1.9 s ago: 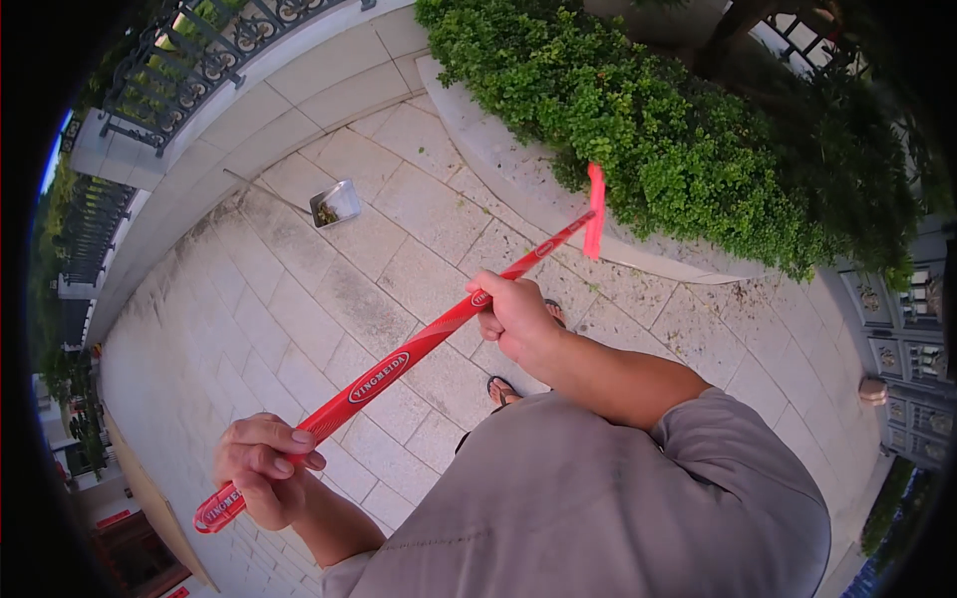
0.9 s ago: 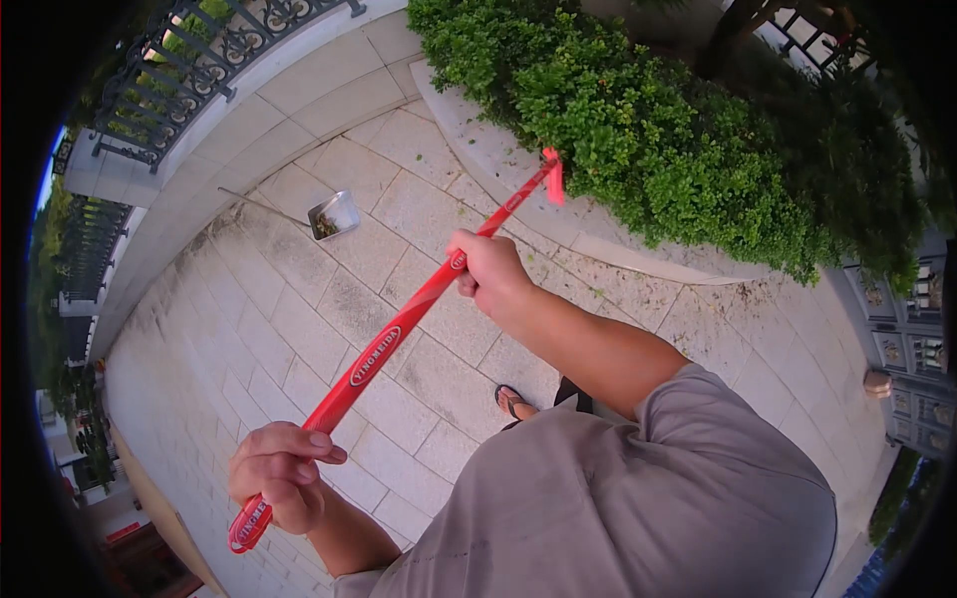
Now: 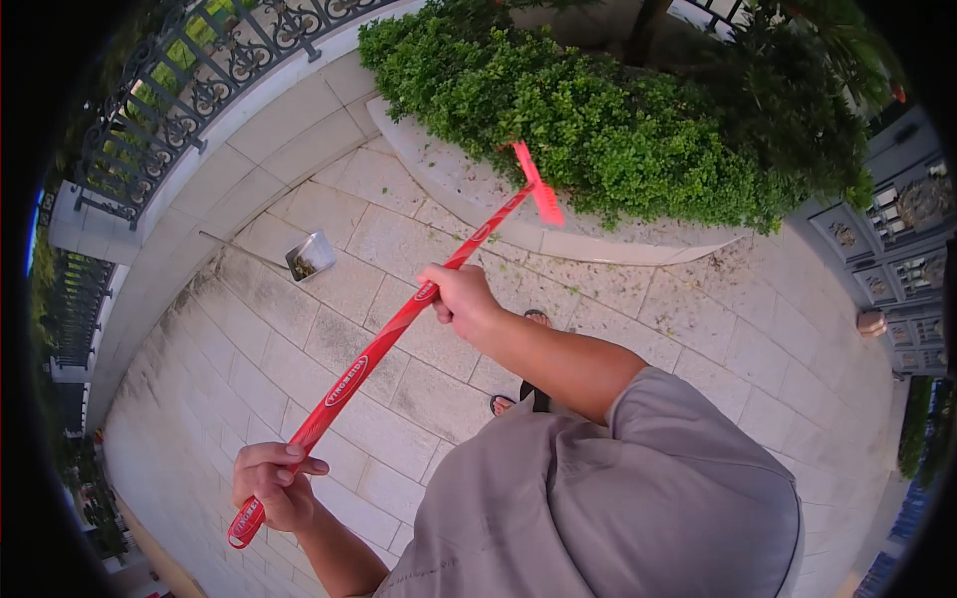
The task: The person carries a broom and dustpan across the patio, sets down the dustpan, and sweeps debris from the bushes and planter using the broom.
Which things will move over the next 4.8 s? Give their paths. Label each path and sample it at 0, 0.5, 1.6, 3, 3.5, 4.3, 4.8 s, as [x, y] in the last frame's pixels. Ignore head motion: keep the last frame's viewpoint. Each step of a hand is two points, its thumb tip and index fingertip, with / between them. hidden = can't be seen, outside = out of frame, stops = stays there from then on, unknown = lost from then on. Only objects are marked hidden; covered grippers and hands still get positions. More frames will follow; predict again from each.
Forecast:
red broom: [411, 308] [505, 262] [338, 195] [726, 303] [844, 417] [885, 379] [833, 362]
left hand: [259, 474]/[286, 474] [365, 295]/[380, 308] [208, 186]/[225, 197] [730, 346]/[729, 345] [790, 420]/[814, 396] [863, 358]/[857, 349] [783, 335]/[777, 335]
right hand: [423, 274]/[435, 286] [555, 247]/[559, 257] [437, 208]/[438, 220] [741, 379]/[751, 373] [904, 468]/[905, 460] [906, 487]/[895, 485] [887, 398]/[880, 406]

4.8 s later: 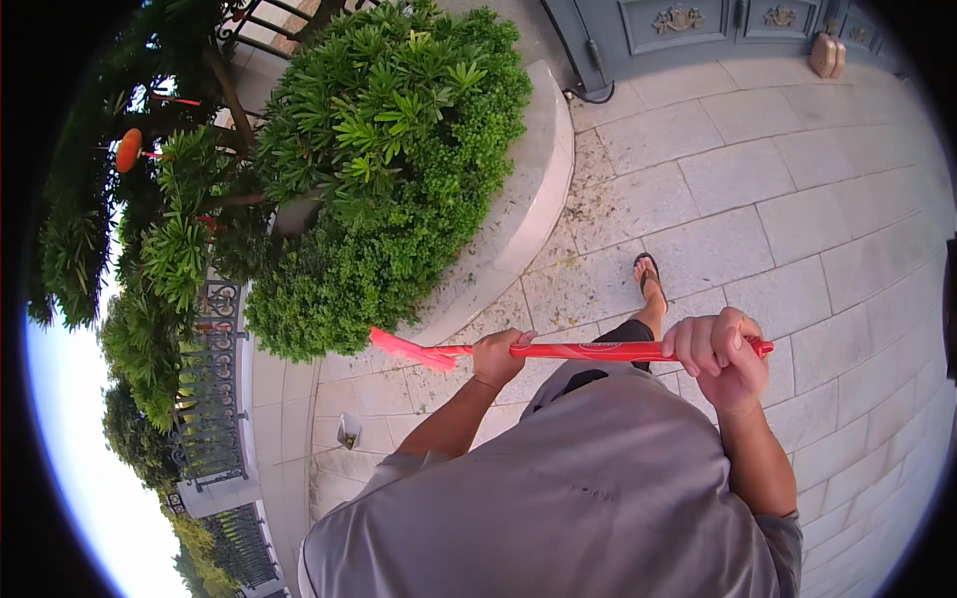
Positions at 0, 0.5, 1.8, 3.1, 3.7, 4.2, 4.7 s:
red broom: [556, 351] [706, 49] [648, 2] [648, 40] [663, 43] outside [666, 98]
left hand: [532, 330]/[520, 340] [685, 54]/[666, 61] [629, 37]/[623, 38] [627, 89]/[621, 95] [636, 86]/[635, 89] [646, 19]/[649, 16] [635, 163]/[629, 171]

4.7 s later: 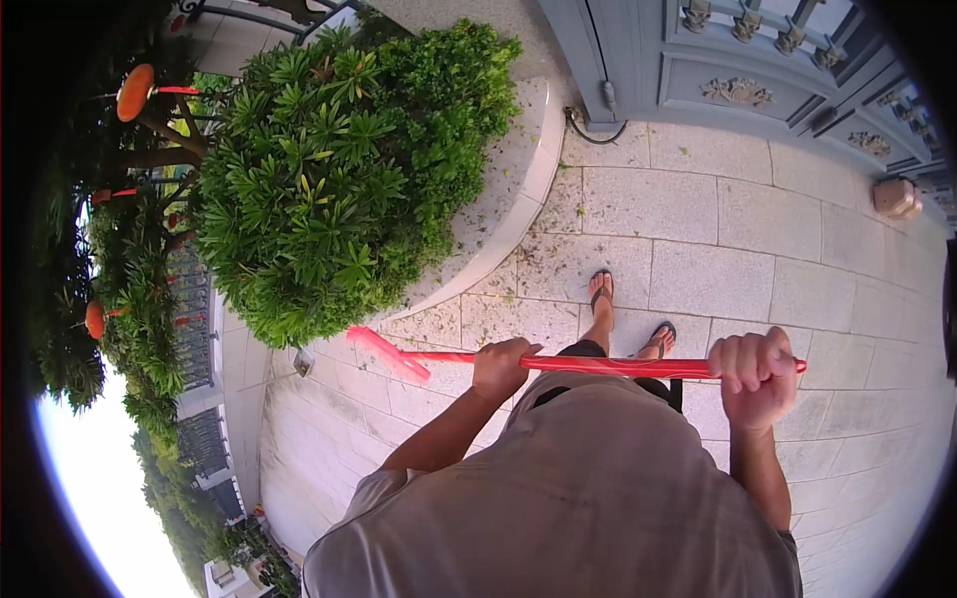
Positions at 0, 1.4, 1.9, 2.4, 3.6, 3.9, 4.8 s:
red broom: [565, 363] [681, 233] [562, 365] [513, 472] [368, 459] [288, 444] [266, 431]
left hand: [535, 351]/[525, 357] [657, 192]/[640, 194] [538, 327]/[533, 331] [503, 438]/[498, 439] [325, 518]/[336, 516] [284, 538]/[295, 534] [239, 462]/[246, 463]
right hand: [776, 348]/[768, 374] [865, 458]/[845, 464] [775, 429]/[766, 438] [627, 552]/[597, 515] [402, 366]/[406, 374] [302, 395]/[306, 398] [290, 394]/[293, 400]

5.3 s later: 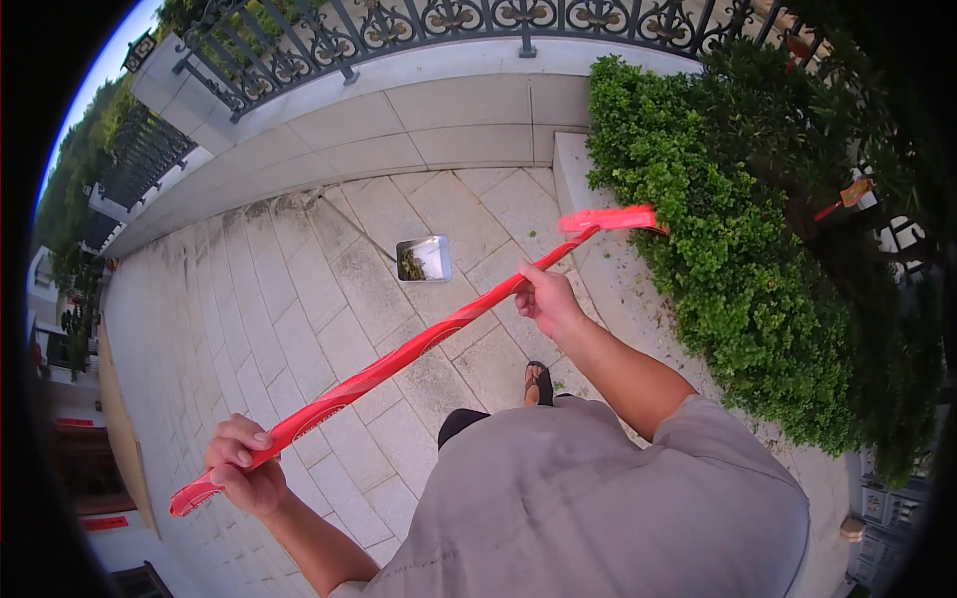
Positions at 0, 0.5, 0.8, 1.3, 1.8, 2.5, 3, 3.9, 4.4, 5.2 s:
red broom: [471, 311] [330, 207] [368, 107] [431, 82] [534, 98] [543, 134] [566, 212] [533, 175] [572, 277] [555, 378]
left hand: [219, 477]/[248, 456] [360, 195]/[360, 188] [370, 106]/[369, 104] [438, 92]/[437, 90] [560, 136]/[545, 129] [557, 173]/[558, 168] [567, 243]/[568, 241] [547, 198]/[545, 189] [571, 270]/[573, 269] [544, 359]/[546, 355]
right hand: [522, 265]/[522, 282] [395, 186]/[403, 202] [370, 106]/[406, 47] [447, 91]/[449, 84] [535, 113]/[564, 164] [517, 108]/[519, 145] [530, 184]/[523, 208] [450, 200]/[485, 201] [532, 341]/[548, 343] [492, 552]/[497, 549]

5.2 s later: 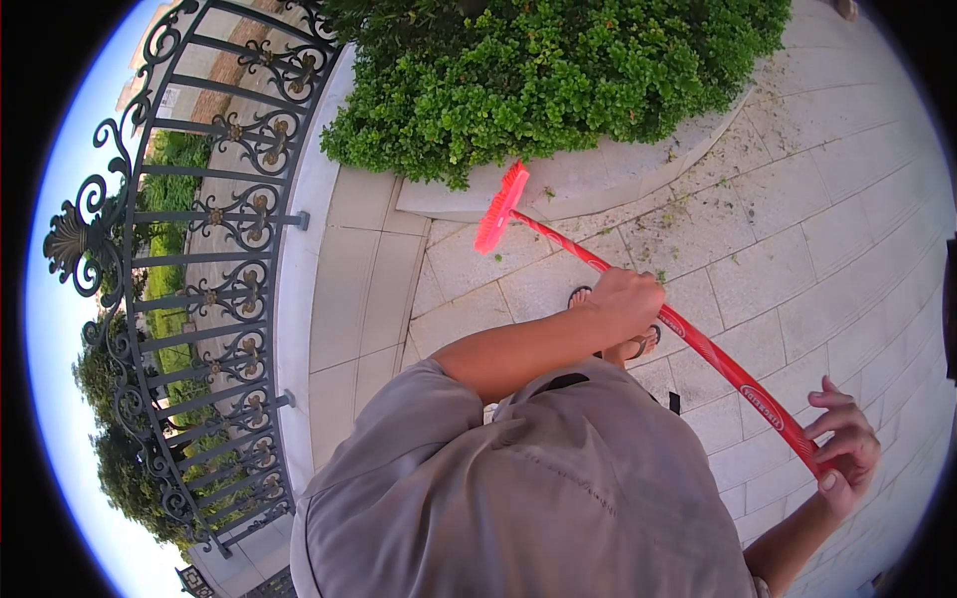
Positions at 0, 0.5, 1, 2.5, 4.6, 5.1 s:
red broom: [673, 320] [590, 229] [644, 250] [802, 229] [891, 209] [780, 149]
left hand: [641, 310]/[637, 307] [582, 234]/[578, 235] [632, 263]/[629, 265] [763, 253]/[755, 248] [852, 227]/[846, 227] [721, 175]/[717, 177]
right hand: [823, 470]/[820, 456] [735, 270]/[736, 316] [929, 395]/[907, 404] unknown

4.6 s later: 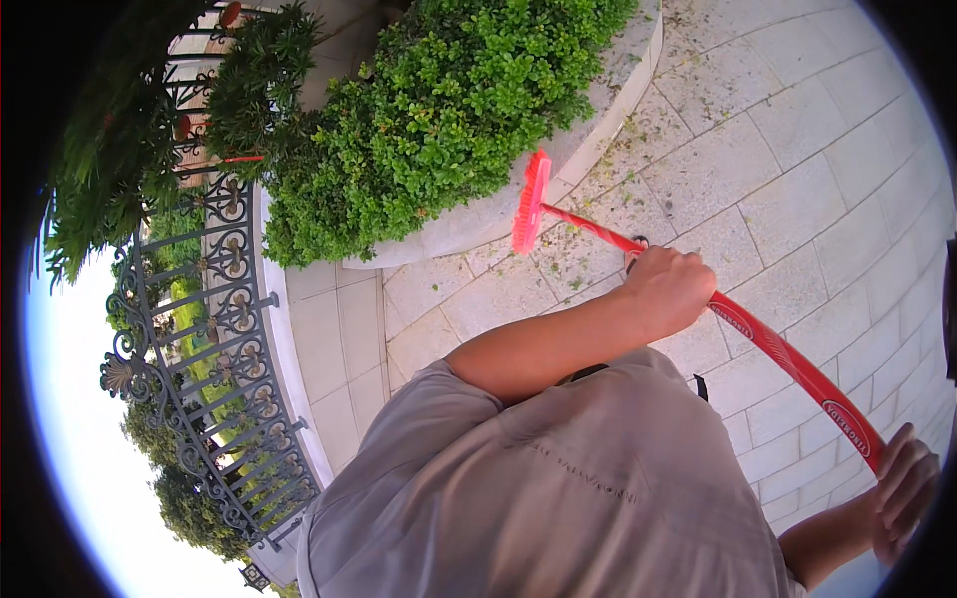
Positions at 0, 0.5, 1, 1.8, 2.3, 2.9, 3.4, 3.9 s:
red broom: [721, 303] [563, 221] [700, 192] [627, 173] [841, 178] [691, 70] [814, 42] [835, 33]
left hand: [691, 297]/[683, 294] [545, 232]/[545, 232] [680, 226]/[674, 224] [617, 197]/[617, 197] [789, 203]/[783, 201] [641, 103]/[643, 102] [776, 75]/[773, 77] [794, 81]/[791, 85]

